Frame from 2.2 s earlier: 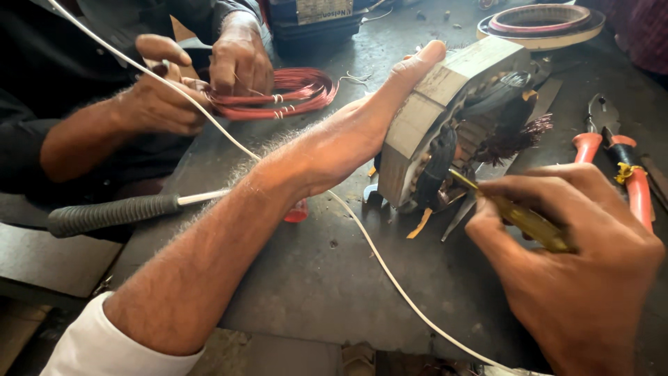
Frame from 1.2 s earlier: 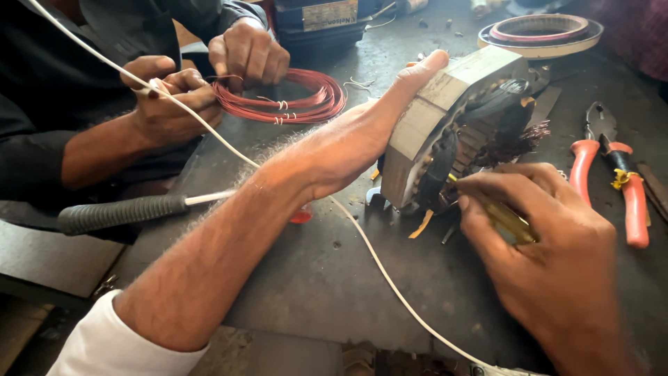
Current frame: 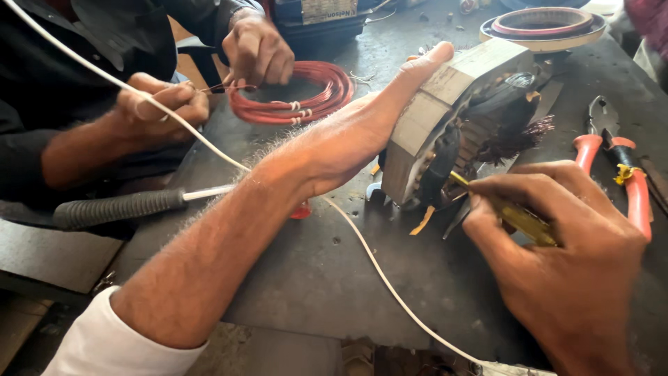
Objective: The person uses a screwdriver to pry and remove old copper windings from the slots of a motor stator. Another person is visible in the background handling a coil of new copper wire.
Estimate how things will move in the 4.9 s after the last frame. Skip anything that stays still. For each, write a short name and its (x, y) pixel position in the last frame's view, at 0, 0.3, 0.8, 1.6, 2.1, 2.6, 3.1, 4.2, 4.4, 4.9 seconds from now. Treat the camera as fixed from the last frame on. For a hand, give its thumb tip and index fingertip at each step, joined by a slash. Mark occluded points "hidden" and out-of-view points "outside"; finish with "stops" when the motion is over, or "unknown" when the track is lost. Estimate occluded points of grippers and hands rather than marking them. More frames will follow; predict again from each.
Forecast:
yellow-handled screwdriver: (505, 211) (506, 211) (504, 209) (562, 193) (557, 192) (577, 196) (580, 196) (555, 186) (553, 182) (556, 178)
motor stator with old copper windings: (461, 123) (464, 125) (470, 127) (465, 130) (473, 130) (474, 130) (472, 130) stops
left hand: (436, 55)/(456, 55) (434, 56)/(451, 51) (439, 61)/(457, 67) (430, 44)/(465, 34) (478, 150)/(488, 87) (467, 137)/(481, 116) (467, 133)/(455, 147) (468, 134)/(453, 149) (464, 133)/(452, 150) (470, 128)/(469, 135)
right hand: (480, 206)/(488, 181) (480, 203)/(486, 179) (475, 201)/(479, 175) (536, 184)/(568, 172) (550, 169)/(591, 160) (560, 180)/(618, 164) (566, 182)/(618, 171) (557, 169)/(590, 155) (560, 167)/(583, 158) (569, 165)/(585, 158)

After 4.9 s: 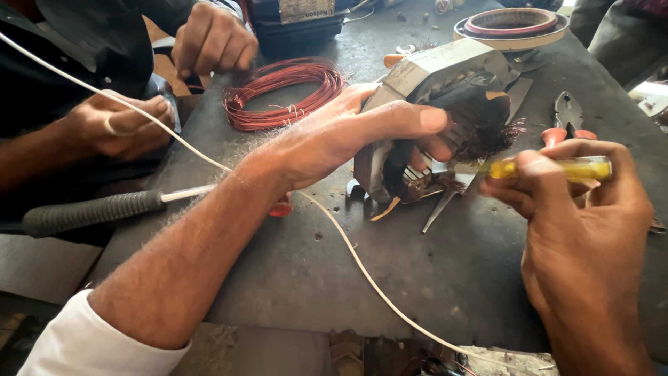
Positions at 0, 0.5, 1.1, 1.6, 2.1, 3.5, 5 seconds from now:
yellow-handled screwdriver: (524, 169) (533, 180) (525, 181) (519, 174) (527, 179) (515, 172) (504, 189)
left hand: (436, 121)/(441, 129) (438, 122)/(447, 121) (440, 125)/(449, 119) (435, 126)/(439, 138) (440, 122)/(447, 116) (428, 126)/(432, 134) (432, 125)/(422, 145)
right hand: (535, 155)/(551, 149) (526, 162)/(557, 155) (526, 161)/(552, 155) (523, 161)/(548, 157) (525, 163)/(556, 156) (519, 161)/(544, 156) (494, 173)/(493, 169)

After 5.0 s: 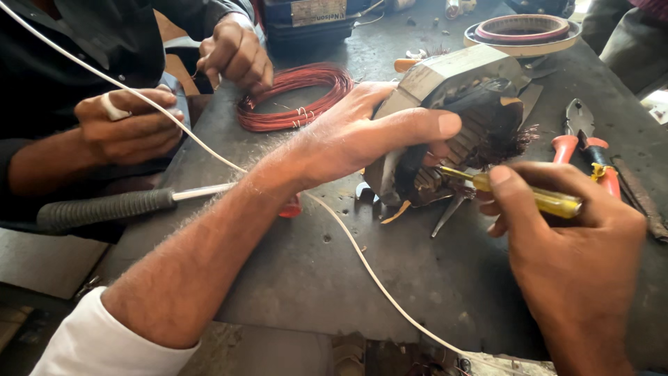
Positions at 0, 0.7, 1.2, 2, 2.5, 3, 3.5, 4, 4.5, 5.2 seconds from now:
yellow-handled screwdriver: (510, 191) (506, 196) (501, 194) (498, 192) (496, 186) (517, 183) (546, 188) (539, 187) (531, 191) (543, 188)
left hand: (442, 126)/(430, 147) (438, 125)/(433, 144) (440, 125)/(431, 148) (439, 121)/(428, 144) (443, 122)/(437, 138) (445, 124)/(453, 119) (452, 121)/(459, 104) (448, 130)/(447, 132) (441, 128)/(434, 147) (440, 132)/(438, 144)
right hand: (501, 176)/(499, 172) (494, 183)/(495, 170) (485, 179)/(482, 169) (482, 180)/(479, 168) (482, 174)/(478, 158) (504, 169)/(506, 155) (536, 164)/(545, 165) (533, 169)/(533, 170) (524, 179)/(522, 178) (535, 165)/(533, 168)

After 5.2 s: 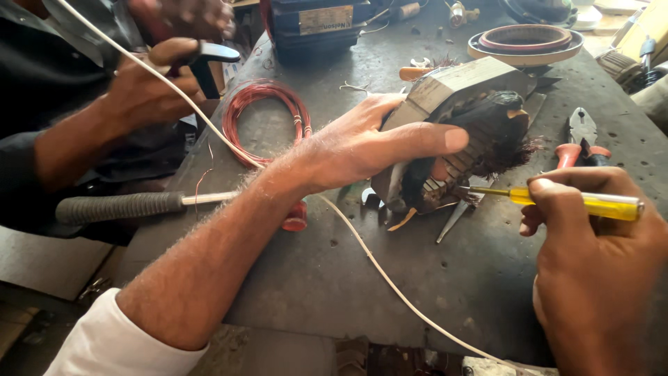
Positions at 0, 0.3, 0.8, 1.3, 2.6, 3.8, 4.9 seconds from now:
yellow-handled screwdriver: (551, 200) (540, 199) (553, 199) (538, 201) (526, 214) (545, 210) (537, 209)
left hand: (452, 142)/(447, 153) (451, 139)/(449, 148) (456, 140)/(454, 144) (460, 139)/(457, 143) (454, 139)/(449, 161) (452, 135)/(445, 155) (452, 122)/(459, 104)
right hand: (543, 176)/(541, 179) (535, 180)/(527, 186) (552, 177)/(545, 180) (546, 178)/(531, 182) (522, 203)/(522, 196) (541, 190)/(545, 187) (538, 187)/(539, 188)

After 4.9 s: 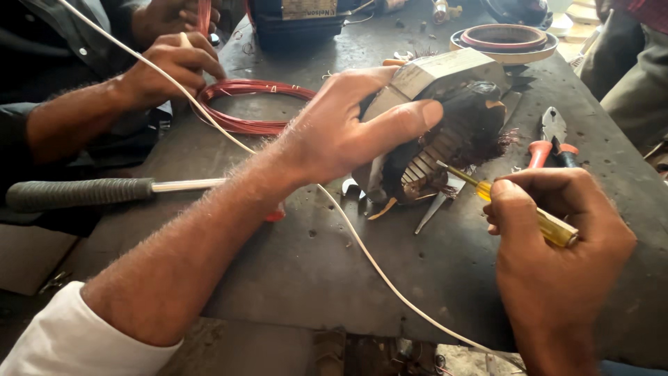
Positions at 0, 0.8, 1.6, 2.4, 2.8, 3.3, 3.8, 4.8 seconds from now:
yellow-handled screwdriver: (508, 203) (513, 202) (499, 204) (495, 204) (495, 200) (514, 180) (528, 185) (510, 191)
motor stator with old copper windings: (434, 129) (436, 129) (429, 121) (441, 130) (442, 132) (417, 122) (436, 127) (429, 127)
left hand: (432, 114)/(439, 98) (439, 111)/(434, 95) (424, 116)/(418, 142) (445, 119)/(449, 112) (438, 125)/(442, 128) (418, 123)/(417, 121) (438, 123)/(428, 136) (436, 122)/(428, 129)
right hand: (510, 182)/(511, 182) (513, 178)/(516, 181) (491, 171)/(494, 188) (475, 182)/(480, 190) (478, 184)/(481, 191) (487, 192)/(525, 178) (501, 163)/(560, 160) (495, 164)/(541, 170)

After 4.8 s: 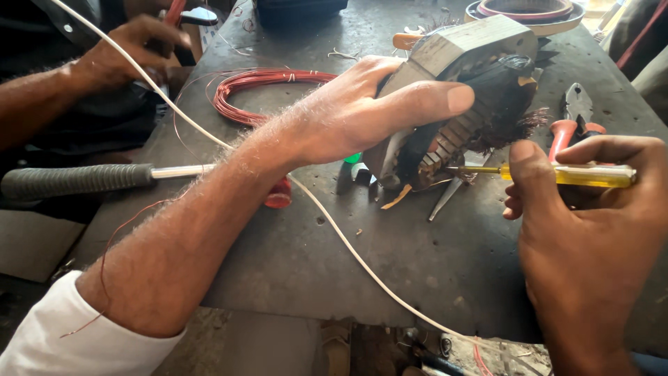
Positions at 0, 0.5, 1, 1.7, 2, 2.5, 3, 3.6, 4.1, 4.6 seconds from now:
yellow-handled screwdriver: (543, 173) (540, 170) (558, 168) (553, 197) (528, 213) (482, 183) (499, 182) (502, 190) (407, 323) outside
motor stator with old copper windings: (455, 104) (454, 102) (452, 101) (456, 105) (457, 106) (462, 106) (455, 104) (453, 99) (447, 123) (448, 132)
left hand: (468, 97)/(452, 108) (463, 96)/(447, 108) (467, 91)/(457, 118) (468, 93)/(460, 124) (467, 95)/(467, 119) (454, 103)/(428, 126) (463, 93)/(453, 115) (470, 93)/(454, 139) (456, 99)/(474, 112) (450, 102)/(470, 115)
right hand: (526, 144)/(578, 150) (541, 136)/(564, 149) (554, 132)/(590, 140) (531, 184)/(594, 176) (488, 195)/(519, 182) (446, 194)/(455, 168) (464, 182)/(471, 153) (476, 179)/(477, 152) (611, 360)/(622, 349) (605, 365)/(619, 356)

